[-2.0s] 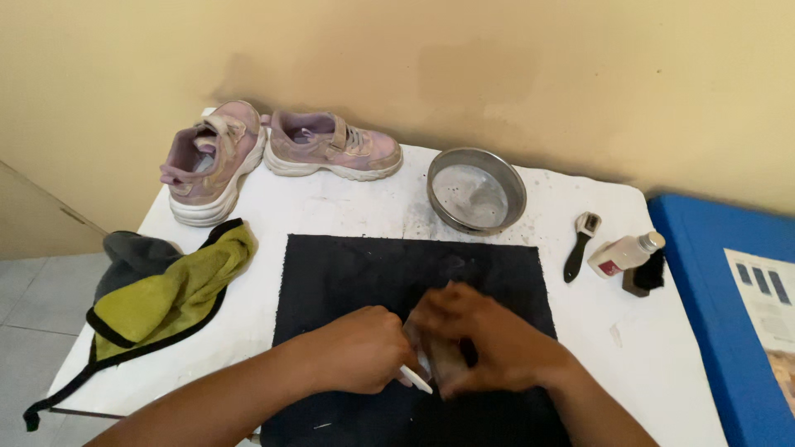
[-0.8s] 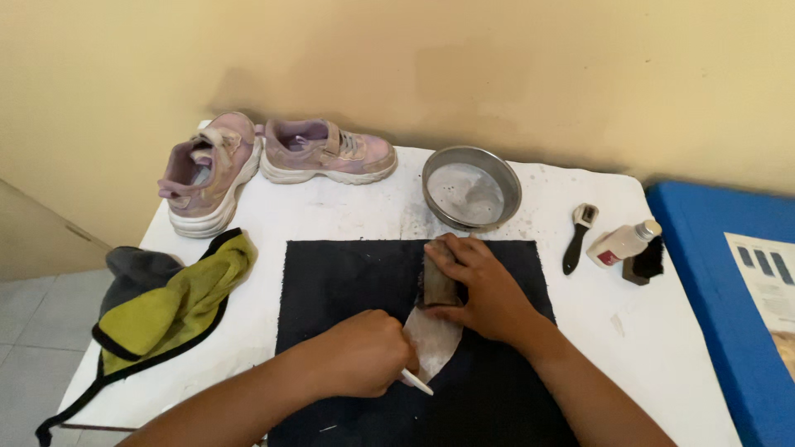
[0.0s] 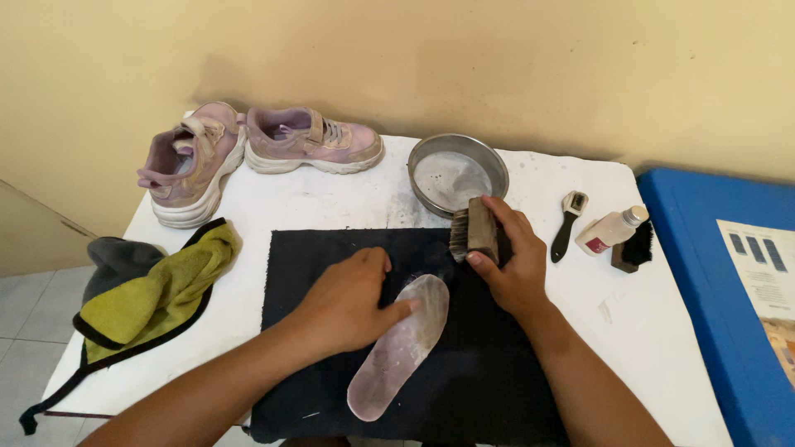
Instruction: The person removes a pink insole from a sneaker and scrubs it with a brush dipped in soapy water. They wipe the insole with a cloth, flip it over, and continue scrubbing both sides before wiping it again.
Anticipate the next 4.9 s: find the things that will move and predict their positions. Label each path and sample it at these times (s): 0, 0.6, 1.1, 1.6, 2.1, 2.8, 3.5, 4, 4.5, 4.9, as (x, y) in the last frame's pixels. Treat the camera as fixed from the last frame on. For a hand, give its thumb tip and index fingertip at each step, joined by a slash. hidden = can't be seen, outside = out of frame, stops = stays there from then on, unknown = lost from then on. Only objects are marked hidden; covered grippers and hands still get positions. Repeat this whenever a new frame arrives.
pink insole: (400, 348) (406, 316) (391, 315) (400, 324) (397, 322) (389, 322) stops
wooden scrub brush: (476, 231) (504, 235) (410, 315) (430, 253) (432, 247) (417, 269) (404, 310) (404, 311) (410, 295) (420, 273)
left hand: (409, 305)/(387, 271) (425, 271)/(440, 239) (394, 231)/(436, 229) (411, 246)/(429, 256) (402, 238)/(429, 247) (405, 226)/(431, 249) (406, 221)/(439, 255) (390, 221)/(441, 249) (391, 218)/(420, 251) (400, 227)/(416, 259)
right hand: (467, 254)/(488, 198) (496, 253)/(526, 190) (398, 360)/(405, 272) (410, 287)/(439, 205) (413, 282)/(443, 201) (414, 307)/(420, 231) (397, 351)/(394, 263) (397, 352)/(394, 271) (407, 331)/(407, 250) (412, 316)/(421, 234)

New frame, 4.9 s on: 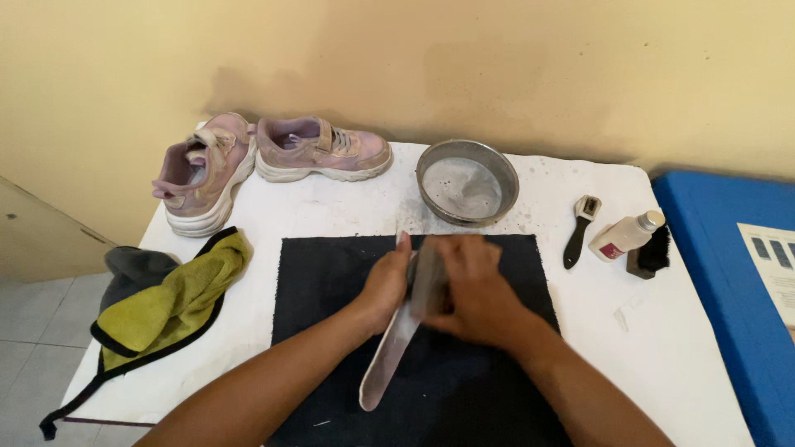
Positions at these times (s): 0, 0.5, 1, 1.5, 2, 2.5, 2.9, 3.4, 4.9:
pink insole: (396, 333) (398, 329) (397, 328) (405, 307) (404, 317) (404, 313) (394, 313) stops
wooden scrub brush: (429, 281) (428, 265) (499, 235) (434, 287) (438, 255) (436, 259) (418, 313) (420, 313) (413, 314)
left hand: (408, 234)/(425, 266) (404, 222)/(426, 249) (413, 296)/(444, 254) (408, 249)/(426, 219) (419, 244)/(426, 259) (420, 236)/(425, 253) (414, 237)/(438, 250) (426, 237)/(429, 249) (434, 240)/(434, 250)
right hand: (421, 323)/(430, 241) (410, 304)/(437, 220) (473, 264)/(527, 196) (429, 328)/(430, 243) (422, 290)/(446, 211) (422, 298)/(440, 222) (403, 355)/(405, 276) (401, 357)/(406, 272) (404, 353)/(399, 274)

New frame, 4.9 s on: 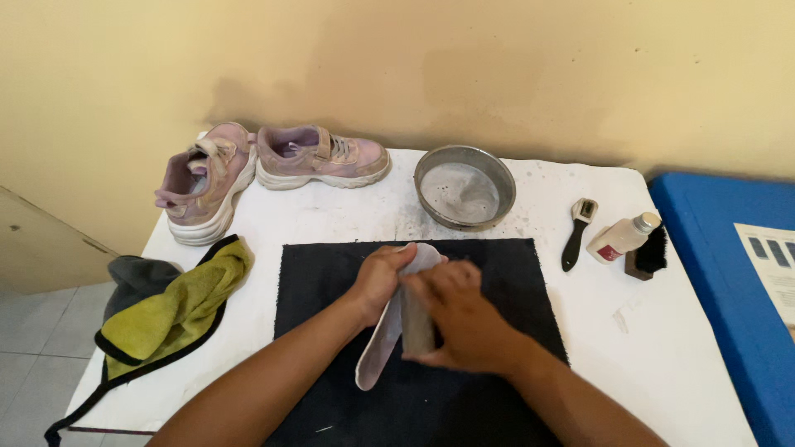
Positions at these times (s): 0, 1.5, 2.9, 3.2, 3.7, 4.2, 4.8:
wooden scrub brush: (416, 318) (416, 327) (419, 303) (425, 291) (431, 278) (441, 261) (425, 296)
left hand: (436, 244)/(436, 255) (405, 228)/(447, 227) (402, 229)/(447, 253) (396, 235)/(425, 265) (403, 234)/(431, 263) (411, 231)/(442, 268) (414, 233)/(433, 270)
right hand: (408, 356)/(402, 279) (407, 378)/(407, 283) (410, 347)/(417, 266) (422, 332)/(429, 253) (428, 318)/(441, 243) (432, 300)/(454, 222) (427, 341)/(427, 257)

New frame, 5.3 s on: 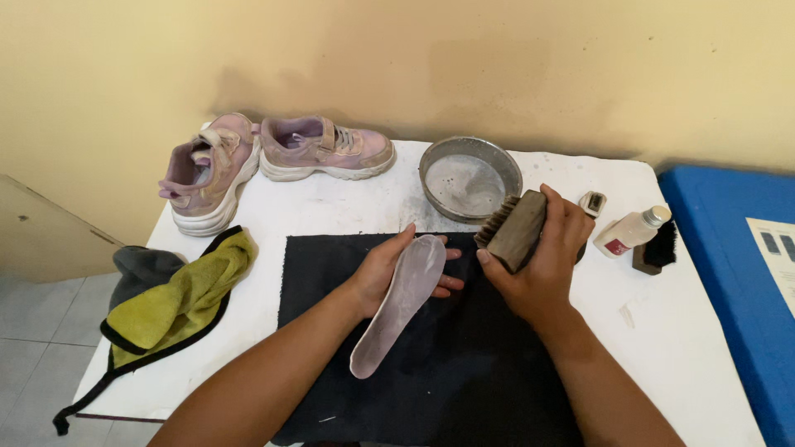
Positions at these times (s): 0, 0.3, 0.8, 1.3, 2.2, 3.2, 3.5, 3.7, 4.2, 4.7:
pink insole: (399, 305) (392, 310) (406, 310) (394, 322) (415, 292) (390, 332) stops
wooden scrub brush: (513, 230) (416, 322) (439, 250) (414, 313) (535, 214) (514, 304) stops
green and grey cloth: (174, 297) (174, 297) (174, 297) (174, 297) (174, 297) (194, 295) (196, 295) (320, 341) (480, 305) (476, 283)
left hand: (415, 225)/(450, 239) (404, 219)/(453, 234) (410, 226)/(438, 245) (398, 220)/(448, 238) (370, 200)/(409, 190) (203, 272)/(150, 255) (172, 246)/(161, 278) (302, 326)/(297, 322) (458, 265)/(426, 288) (468, 225)/(434, 278)
right hand: (474, 249)/(543, 184) (404, 366)/(402, 282) (420, 281)/(451, 204) (396, 355)/(401, 269) (523, 243)/(558, 180) (510, 241)/(499, 242) (472, 272)/(457, 260) (433, 397)/(386, 276) (519, 232)/(480, 231) (480, 267)/(492, 247)

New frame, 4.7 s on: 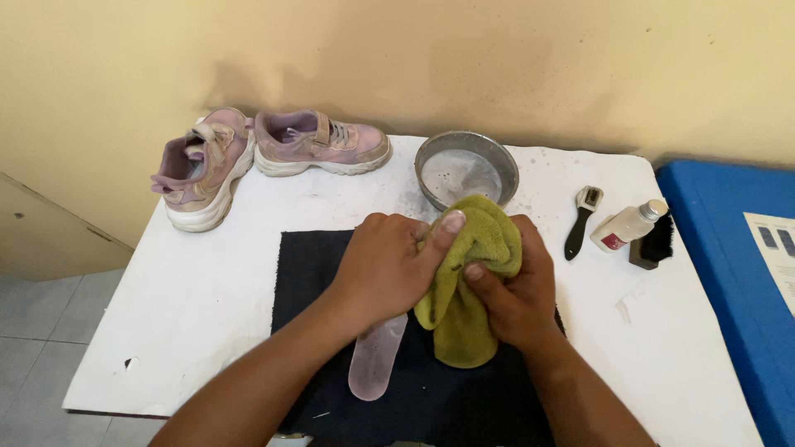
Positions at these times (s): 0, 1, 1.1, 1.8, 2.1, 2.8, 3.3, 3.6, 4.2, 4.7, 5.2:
pink insole: (379, 340) (379, 340) (380, 324) (396, 281) (399, 268) (387, 279) (384, 263) (383, 298) (369, 257) (374, 261) (374, 272)
green and grey cloth: (467, 276) (478, 266) (488, 242) (515, 222) (439, 233) (404, 227) (504, 227) (413, 217) (444, 228) (133, 339) (178, 326)
left hand: (460, 218)/(427, 272) (401, 201)/(385, 246) (378, 256)/(348, 243) (405, 248)/(413, 242) (391, 217)/(419, 207) (362, 201)/(407, 177) (366, 196)/(412, 175) (389, 213)/(437, 206) (364, 194)/(406, 185) (359, 198)/(392, 177) (379, 206)/(417, 190)
right hand: (472, 260)/(485, 241) (518, 254)/(480, 210) (529, 233)/(502, 194) (533, 236)/(544, 207) (430, 268)/(452, 224) (395, 291)/(378, 239) (489, 255)/(542, 210) (400, 274)/(390, 223) (473, 197)/(464, 189) (138, 328)/(108, 286) (489, 231)/(505, 211)

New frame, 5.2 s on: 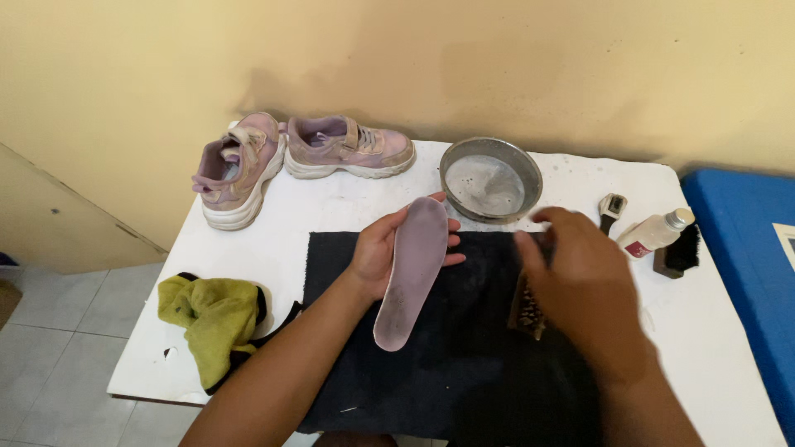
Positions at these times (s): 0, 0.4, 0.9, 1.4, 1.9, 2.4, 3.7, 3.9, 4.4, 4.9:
pink insole: (411, 273) (410, 286) (414, 290) (414, 291) (415, 294) (420, 296) (416, 288) stops
wooden scrub brush: (528, 304) (533, 296) (535, 163) (501, 156) (515, 160) (522, 156) (550, 180) (537, 185) (482, 239) (455, 247)
left hand: (409, 210)/(446, 195) (420, 227)/(455, 239) (430, 246)/(451, 239) (428, 261)/(452, 243) (429, 274)/(451, 246) (445, 244)/(461, 243) (438, 233)/(464, 246) (438, 233)/(462, 242) (440, 224)/(457, 233) (433, 224)/(451, 235)
right hand: (520, 237)/(537, 217) (522, 318)/(557, 264) (532, 162)/(547, 132) (506, 147)/(513, 140) (531, 149)/(524, 151) (542, 139)/(517, 147) (551, 185)/(556, 175) (530, 192)/(555, 169) (473, 249)/(482, 211) (448, 261)/(462, 228)

